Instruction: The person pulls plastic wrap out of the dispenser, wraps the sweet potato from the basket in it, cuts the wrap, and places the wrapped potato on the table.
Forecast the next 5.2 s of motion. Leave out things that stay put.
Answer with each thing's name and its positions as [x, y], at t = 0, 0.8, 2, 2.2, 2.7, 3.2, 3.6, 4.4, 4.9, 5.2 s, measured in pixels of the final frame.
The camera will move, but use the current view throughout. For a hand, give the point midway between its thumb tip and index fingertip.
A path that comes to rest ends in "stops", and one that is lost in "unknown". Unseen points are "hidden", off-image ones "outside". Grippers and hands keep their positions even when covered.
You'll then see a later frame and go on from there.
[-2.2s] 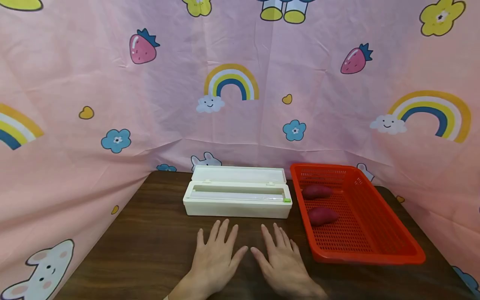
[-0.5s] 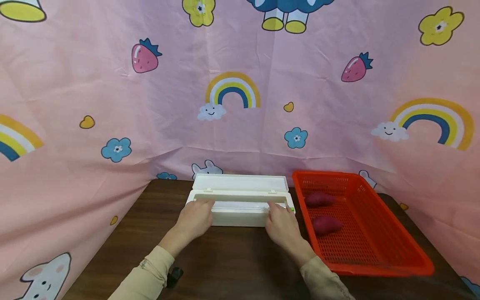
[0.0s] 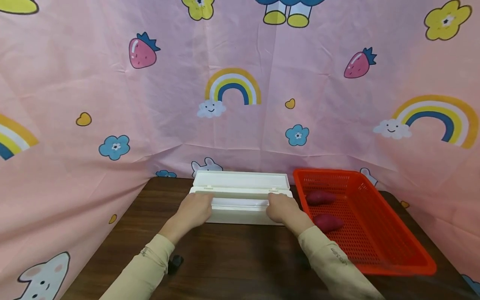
left hand: [202, 204] [205, 203] [209, 201] [209, 197] [212, 197] [214, 206] [212, 202] stops
right hand: [264, 208] [263, 201] [262, 198] [261, 198] [261, 202] [260, 203] [257, 202] [259, 202] [256, 200] [258, 198]

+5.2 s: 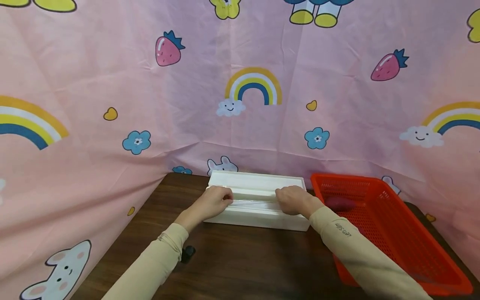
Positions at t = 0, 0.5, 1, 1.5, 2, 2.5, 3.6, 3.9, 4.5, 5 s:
clear plastic wrap: [254, 203] [257, 200] [259, 199] [260, 197] [261, 199] [262, 197] [263, 194] stops
left hand: [225, 201] [226, 201] [220, 200] [220, 193] [223, 197] [221, 195] [218, 190] [218, 189] [217, 186] [216, 183]
right hand: [274, 200] [275, 197] [286, 202] [289, 195] [288, 199] [292, 197] [294, 191] [295, 190] [296, 187] [298, 184]

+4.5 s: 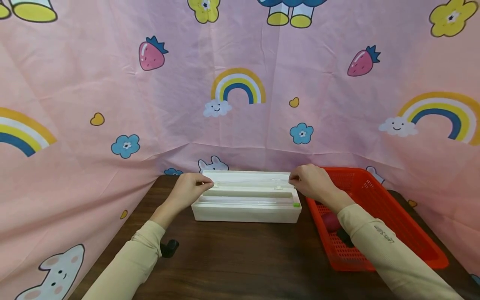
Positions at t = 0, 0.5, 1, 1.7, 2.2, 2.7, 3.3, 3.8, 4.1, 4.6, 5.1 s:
clear plastic wrap: [251, 188] [250, 186] [250, 185] [250, 184] [251, 182] [251, 181] [251, 180] [252, 178] [253, 177] stops
left hand: [206, 184] [205, 181] [204, 178] [204, 175] [204, 172] [203, 169] [202, 166] [203, 162] [202, 161] [201, 158] [199, 155]
right hand: [282, 181] [283, 178] [284, 174] [285, 169] [287, 166] [288, 163] [289, 160] [292, 158] [291, 157] [292, 153] [293, 151]

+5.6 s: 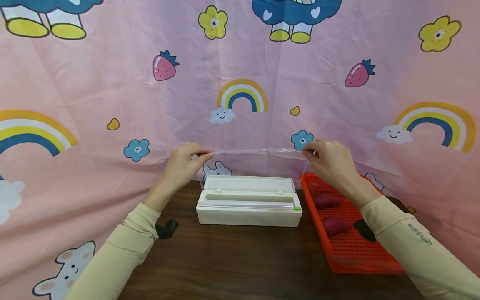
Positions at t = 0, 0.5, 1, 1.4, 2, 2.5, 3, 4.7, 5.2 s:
clear plastic wrap: [253, 175] [253, 173] [253, 172] [254, 172] [251, 189] [249, 220] [246, 251] [248, 263] [247, 263]
left hand: [206, 155] [205, 152] [203, 149] [202, 149] [192, 176] [183, 226] [181, 276] outside outside
right hand: [295, 152] [297, 150] [298, 149] [301, 151] [298, 193] [303, 241] [299, 294] unknown

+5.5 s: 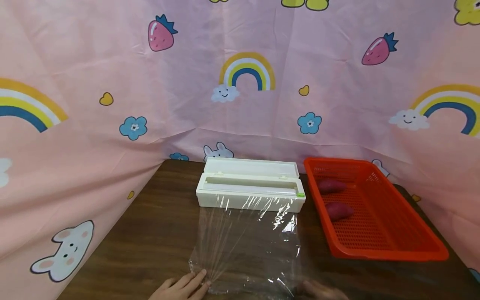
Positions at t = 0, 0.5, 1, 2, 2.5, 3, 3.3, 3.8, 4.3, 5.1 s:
purple sweet potato: [339, 211] [339, 211] [339, 211] [333, 203] [345, 205] [346, 200] [337, 203] [308, 208] [279, 221] [248, 246]

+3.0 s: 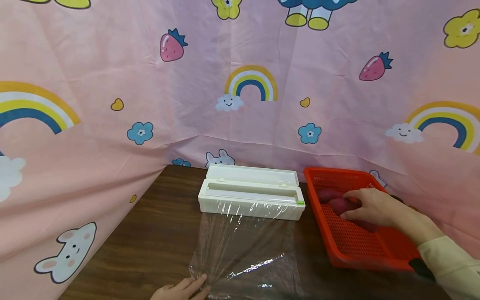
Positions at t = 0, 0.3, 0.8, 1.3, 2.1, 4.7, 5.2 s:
purple sweet potato: [345, 207] [336, 209] [308, 213] [280, 226] [249, 250] [253, 249] [253, 249]
left hand: [201, 299] outside outside outside outside [202, 278] [204, 269]
right hand: [332, 210] [321, 213] [295, 215] [266, 228] [236, 250] unknown

